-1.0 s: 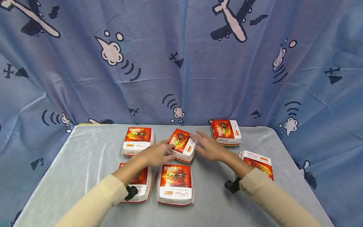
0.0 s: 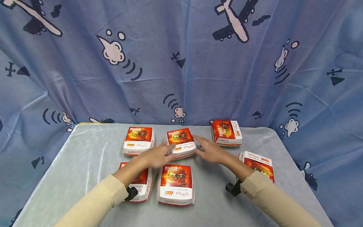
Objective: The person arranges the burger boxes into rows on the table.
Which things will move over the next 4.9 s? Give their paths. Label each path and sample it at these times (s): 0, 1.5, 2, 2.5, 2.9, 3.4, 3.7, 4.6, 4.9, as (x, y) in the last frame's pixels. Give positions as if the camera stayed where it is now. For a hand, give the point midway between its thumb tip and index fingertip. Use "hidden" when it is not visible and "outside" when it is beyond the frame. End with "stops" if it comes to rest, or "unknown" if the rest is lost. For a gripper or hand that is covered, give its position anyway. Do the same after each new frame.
red and white burger box: (257, 168) (257, 168) (257, 168) (257, 168) (257, 168) (253, 172) (249, 173) (239, 176) (234, 177)
left hand: (183, 149) (178, 149) (177, 143) (195, 150) (204, 158) (215, 168) (221, 172) (227, 178) (228, 182)
right hand: (199, 142) (196, 145) (208, 142) (240, 142) (255, 146) (255, 151) (252, 152) (241, 159) (236, 160)

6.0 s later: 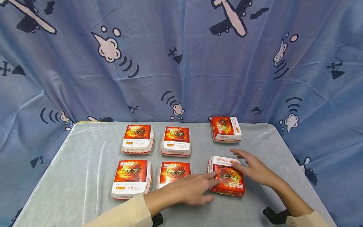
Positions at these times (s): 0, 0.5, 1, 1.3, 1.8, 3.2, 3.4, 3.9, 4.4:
left hand: (224, 190) (227, 191) (224, 185) (225, 188) (226, 189) (223, 182) stops
right hand: (235, 156) (235, 160) (231, 160) (235, 160) (236, 163) (233, 164) (232, 166) (232, 174) (229, 174)

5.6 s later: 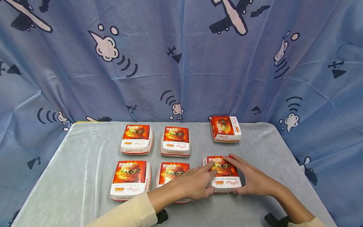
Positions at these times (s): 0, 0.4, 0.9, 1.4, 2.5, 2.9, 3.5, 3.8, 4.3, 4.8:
red and white burger box: (226, 129) (226, 129) (226, 129) (226, 129) (226, 129) (225, 129) (224, 129) (223, 129) (222, 130) (220, 135)
left hand: (222, 181) (221, 184) (221, 185) (221, 181) (216, 141) (217, 136) (222, 135) (224, 136) (223, 138) (225, 144)
right hand: (231, 173) (231, 175) (231, 178) (231, 175) (239, 128) (236, 129) (235, 135) (234, 135) (233, 137) (235, 132)

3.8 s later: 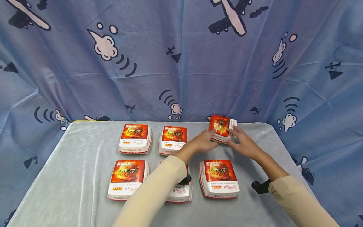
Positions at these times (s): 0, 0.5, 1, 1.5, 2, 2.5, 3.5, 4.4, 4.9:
red and white burger box: (222, 129) (220, 130) (218, 135) (218, 136) (219, 138) (217, 139) (215, 140) (213, 140) (212, 142)
left hand: (222, 136) (222, 138) (223, 144) (222, 146) (218, 143) (220, 144) (218, 143) (215, 142) (215, 144)
right hand: (232, 135) (231, 136) (233, 132) (236, 128) (234, 135) (232, 138) (229, 141) (228, 142) (227, 143)

